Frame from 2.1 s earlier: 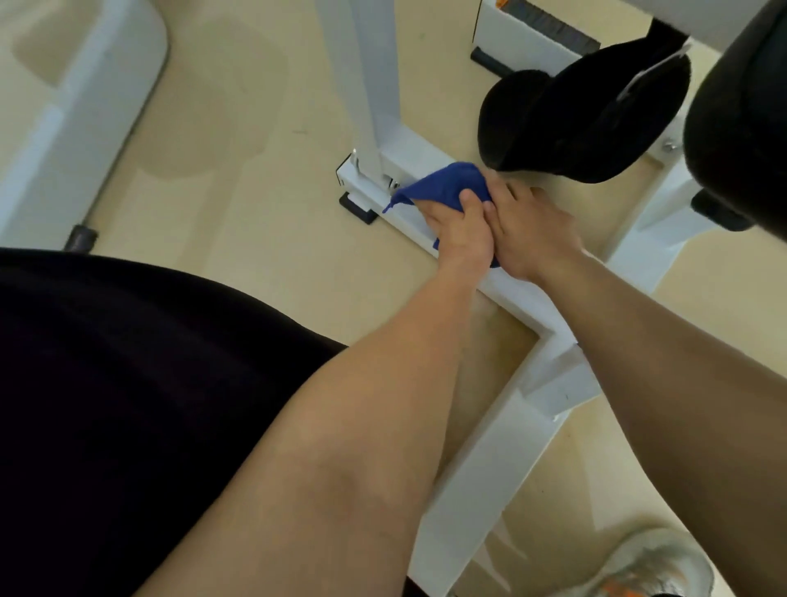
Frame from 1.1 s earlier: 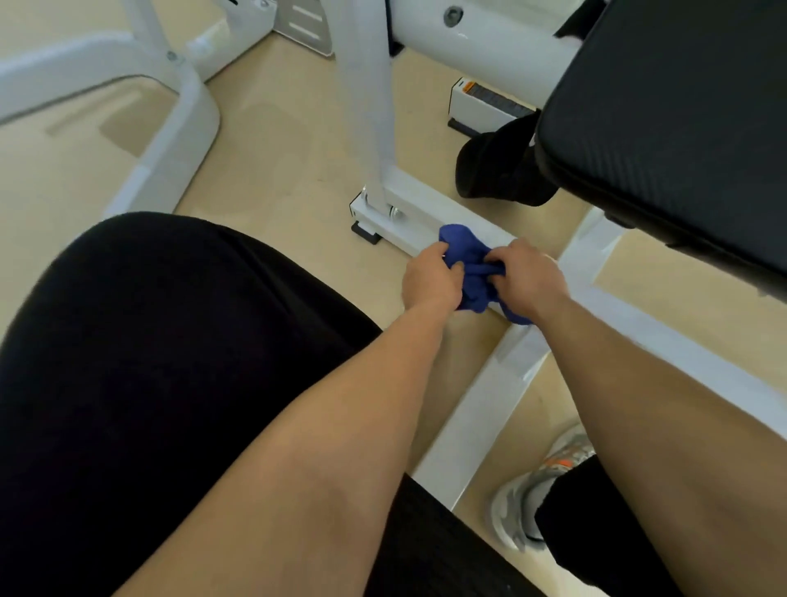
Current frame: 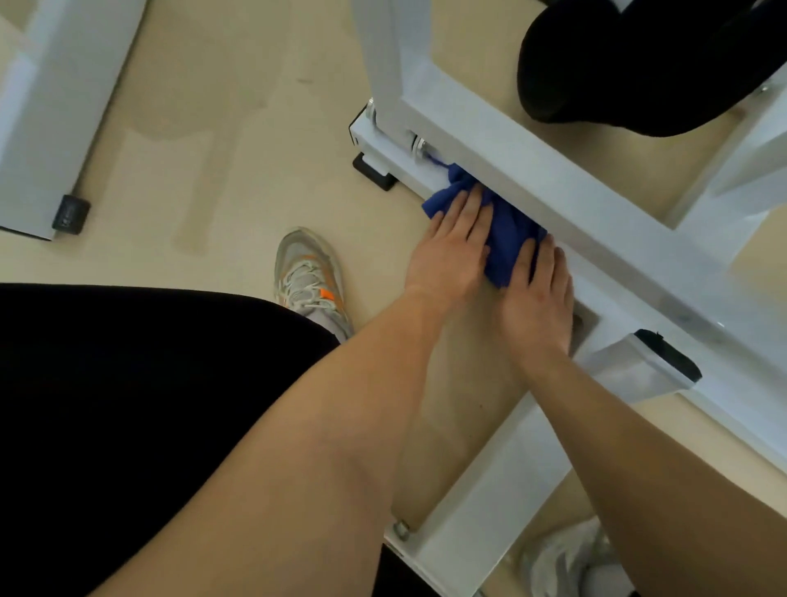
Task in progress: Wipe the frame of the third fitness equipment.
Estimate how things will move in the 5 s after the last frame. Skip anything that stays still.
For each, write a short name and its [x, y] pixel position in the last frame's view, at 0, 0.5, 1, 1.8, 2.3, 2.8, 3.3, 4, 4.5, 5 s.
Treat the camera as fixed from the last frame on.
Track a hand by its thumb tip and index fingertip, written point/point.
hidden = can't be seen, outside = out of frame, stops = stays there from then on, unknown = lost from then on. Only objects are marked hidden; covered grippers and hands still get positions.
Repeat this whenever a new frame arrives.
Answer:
blue cleaning cloth: [494, 225] [472, 216] [495, 234] [478, 224] [399, 165] [415, 180] [451, 199] [473, 213] [519, 291] [577, 462]
left hand: [483, 246]/[484, 202] [443, 230]/[461, 187] [459, 245]/[483, 203] [438, 252]/[465, 207] [386, 171]/[361, 130] [404, 193]/[400, 165] [443, 207]/[424, 175] [474, 232]/[456, 193] [495, 278]/[496, 261] [540, 421]/[551, 386]
right hand: [517, 286]/[538, 248] [476, 282]/[514, 222] [463, 299]/[505, 241] [471, 303]/[501, 237] [424, 237]/[418, 172] [441, 249]/[434, 189] [476, 266]/[468, 213] [512, 274]/[504, 219] [553, 332]/[544, 298] [640, 545]/[612, 482]

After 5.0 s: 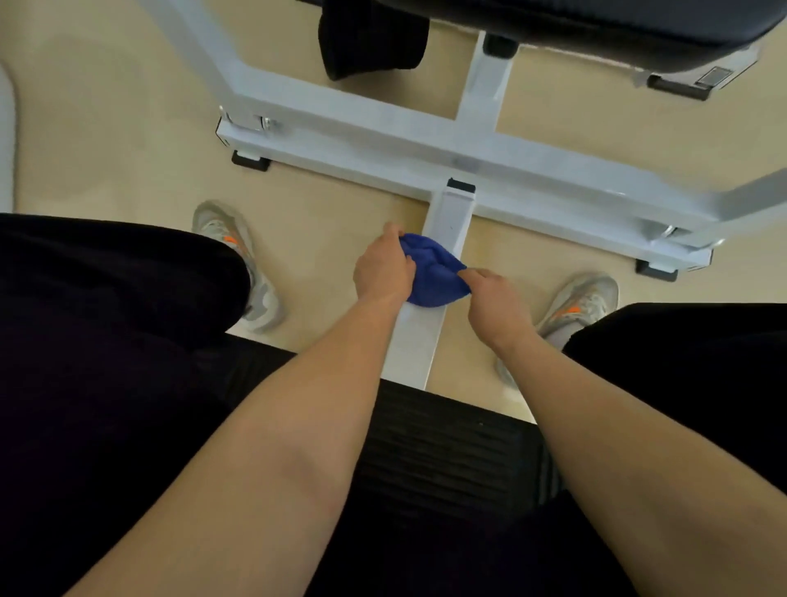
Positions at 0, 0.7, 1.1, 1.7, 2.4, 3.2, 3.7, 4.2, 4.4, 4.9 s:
blue cleaning cloth: [433, 271] [434, 266] [430, 272] [412, 337] [423, 304] [509, 267] [532, 212] [517, 206] [520, 206] [537, 213]
left hand: [399, 254]/[400, 233] [421, 258]/[420, 260] [420, 275]/[415, 275] [403, 334]/[398, 344] [412, 301]/[406, 307] [484, 248]/[484, 238] [520, 223]/[511, 201] [502, 236]/[496, 199] [506, 229]/[502, 196] [500, 227]/[515, 195]
right hand: [483, 299]/[461, 276] [442, 279]/[443, 275] [445, 281]/[441, 285] [430, 341]/[430, 348] [441, 309]/[440, 319] [535, 254]/[530, 268] [561, 231]/[574, 222] [538, 240]/[532, 212] [520, 245]/[524, 207] [551, 260]/[545, 218]

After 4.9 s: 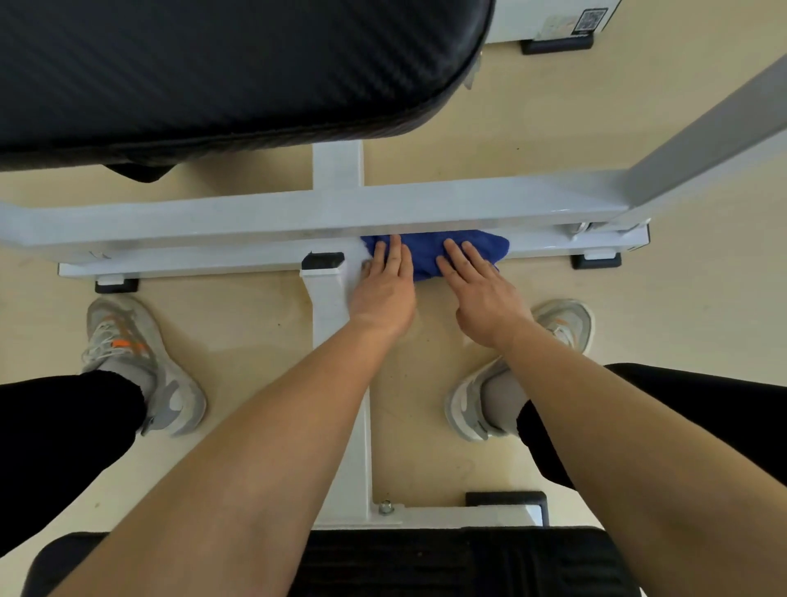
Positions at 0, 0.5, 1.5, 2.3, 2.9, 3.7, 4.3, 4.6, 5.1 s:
blue cleaning cloth: [430, 250] [430, 250] [477, 249] [453, 247] [443, 273] [573, 301] [611, 291] [637, 244] [580, 245]
left hand: [394, 280]/[399, 238] [399, 291]/[407, 245] [437, 281]/[451, 237] [425, 273]/[435, 239] [418, 280]/[421, 279] [555, 267]/[564, 279] [591, 266]/[604, 273] [586, 248]/[612, 245] [555, 260]/[592, 249]
right hand: [465, 297]/[443, 251] [454, 292]/[443, 240] [508, 291]/[498, 235] [463, 285]/[455, 252] [474, 292]/[460, 268] [607, 325]/[592, 305] [600, 328]/[608, 314] [630, 272]/[645, 256] [555, 265]/[552, 245]

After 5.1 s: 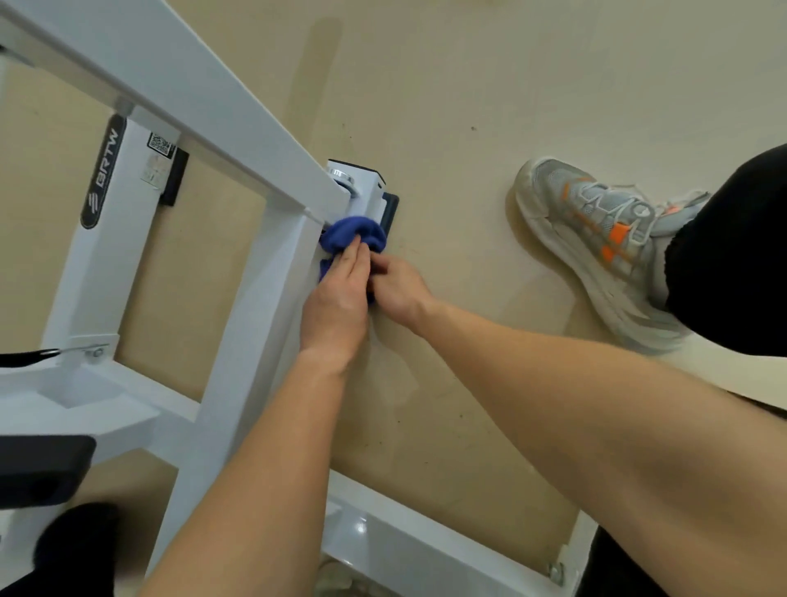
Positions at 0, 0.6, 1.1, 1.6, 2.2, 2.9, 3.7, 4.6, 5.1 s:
blue cleaning cloth: [352, 244] [361, 207] [339, 303] [308, 363] [322, 334] [299, 403] [290, 435] outside outside
left hand: [356, 276]/[358, 235] [361, 261]/[364, 209] [327, 353]/[324, 308] [317, 404]/[314, 379] [320, 374]/[306, 330] [306, 440]/[281, 403] [305, 469]/[298, 447] outside outside
right hand: [363, 275]/[347, 263] [380, 205]/[363, 197] [342, 341]/[334, 328] [312, 349]/[314, 342] [344, 354]/[325, 328] [326, 395]/[322, 411] [327, 445]/[313, 442] outside/[333, 568] outside

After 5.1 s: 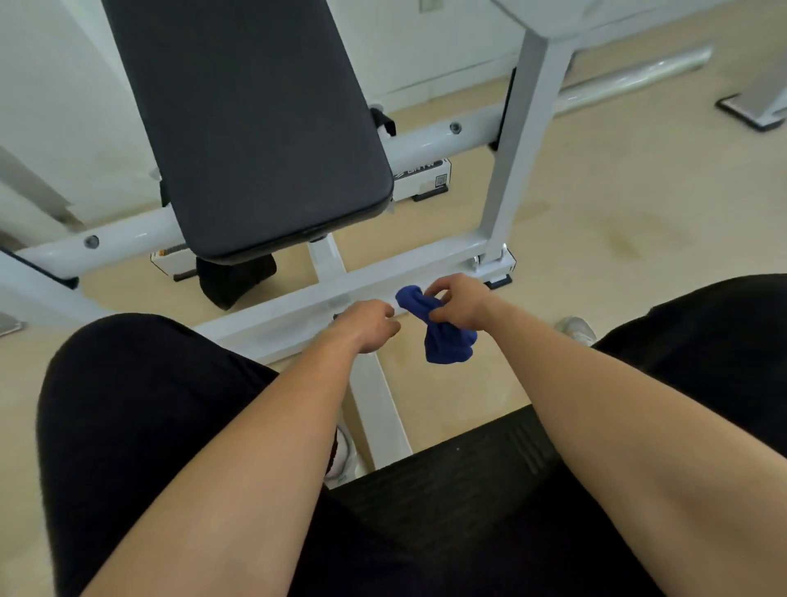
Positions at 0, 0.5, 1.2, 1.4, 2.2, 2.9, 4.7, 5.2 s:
blue cleaning cloth: [439, 326] [535, 246] [569, 216] [580, 228] outside hidden outside outside
left hand: [396, 321]/[392, 311] [424, 242]/[423, 232] [496, 215]/[491, 222] [496, 245]/[489, 255] outside outside outside outside
right hand: [431, 316]/[424, 300] [531, 229]/[512, 207] [563, 200]/[548, 195] [576, 216]/[561, 215] outside unknown

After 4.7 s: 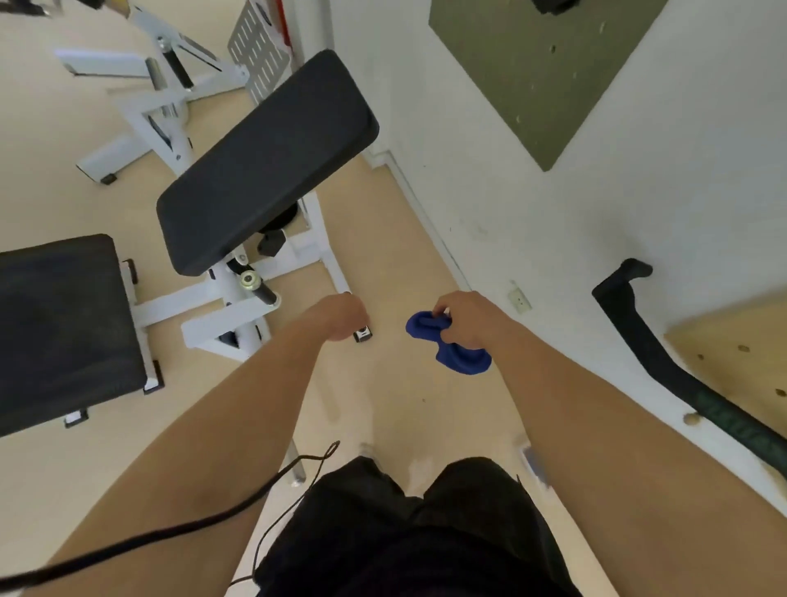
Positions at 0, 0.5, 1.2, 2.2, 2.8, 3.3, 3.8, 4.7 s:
blue cleaning cloth: [448, 342] [398, 306] [366, 329] [356, 315] [352, 309] [356, 317] [340, 283] [329, 259]
left hand: [361, 317]/[359, 322] [381, 310]/[369, 301] [364, 317]/[361, 319] [353, 316]/[350, 309] [350, 311]/[348, 305] [353, 317]/[350, 310] [338, 283]/[341, 284] [324, 251]/[328, 258]
right hand: [451, 332]/[439, 321] [398, 303]/[383, 287] [373, 319]/[379, 319] [359, 317]/[353, 308] [354, 309]/[351, 299] [357, 317]/[354, 306] [341, 281]/[340, 276] [330, 250]/[330, 255]

